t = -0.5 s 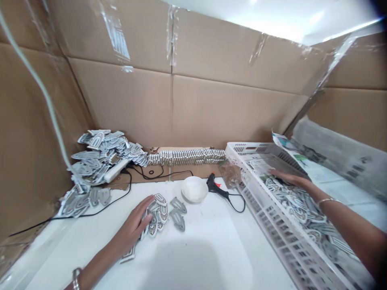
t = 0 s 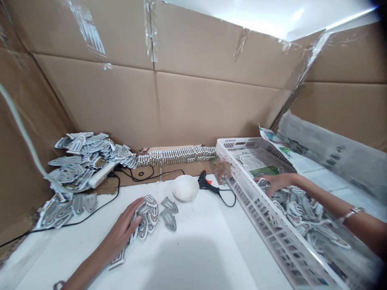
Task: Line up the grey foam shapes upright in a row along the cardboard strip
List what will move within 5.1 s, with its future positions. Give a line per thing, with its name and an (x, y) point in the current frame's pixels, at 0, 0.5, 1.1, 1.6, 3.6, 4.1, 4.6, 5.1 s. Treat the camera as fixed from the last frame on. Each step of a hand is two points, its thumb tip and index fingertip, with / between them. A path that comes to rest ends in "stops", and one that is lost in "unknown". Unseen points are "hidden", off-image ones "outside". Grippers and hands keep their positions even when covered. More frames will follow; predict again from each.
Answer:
handful of grey foam shapes: (279, 196) (276, 195) (283, 203) hidden (161, 218) stops
right hand: (264, 190)/(255, 180) (265, 201)/(258, 197) (263, 200)/(253, 191) unknown

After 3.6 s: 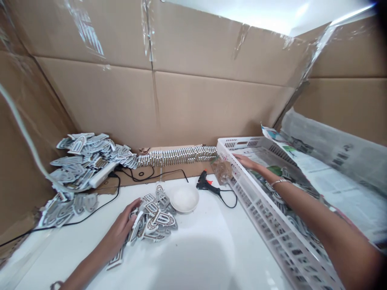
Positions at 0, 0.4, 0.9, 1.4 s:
right hand: (234, 158)/(230, 157) (237, 171)/(232, 163) (236, 163)/(235, 159) unknown

